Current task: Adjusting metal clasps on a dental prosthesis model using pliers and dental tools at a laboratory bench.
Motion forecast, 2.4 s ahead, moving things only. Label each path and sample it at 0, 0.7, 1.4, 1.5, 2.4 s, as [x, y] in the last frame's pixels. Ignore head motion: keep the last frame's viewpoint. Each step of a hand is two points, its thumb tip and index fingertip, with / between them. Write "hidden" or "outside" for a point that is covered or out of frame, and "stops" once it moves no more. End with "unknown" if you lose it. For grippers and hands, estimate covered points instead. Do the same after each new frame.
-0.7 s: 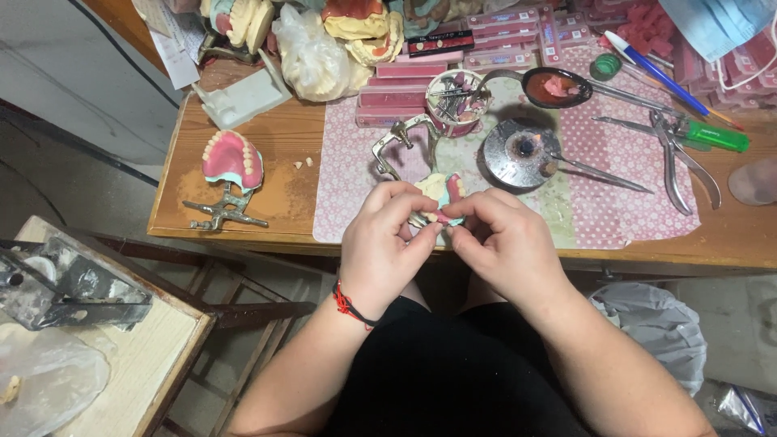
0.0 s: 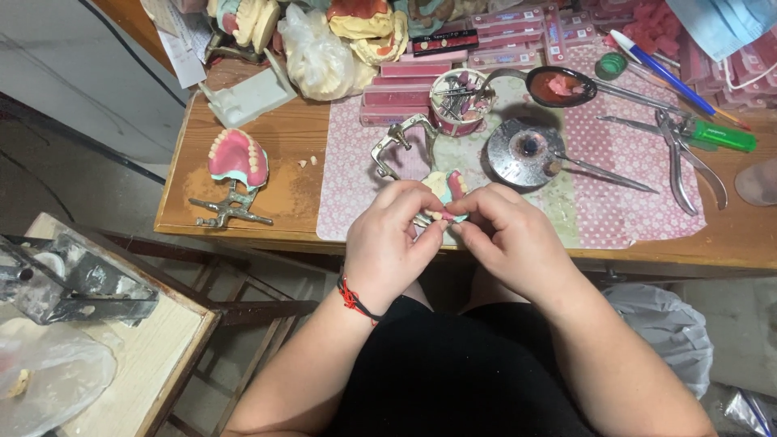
left hand: [439, 227]/[440, 214] [442, 222]/[442, 206] [447, 215]/[449, 213] [452, 216]/[452, 213] [435, 213]/[446, 212]
right hand: [458, 229]/[452, 211] [458, 223]/[449, 211] [462, 220]/[453, 213] [464, 221]/[466, 210] [678, 201]/[705, 199]

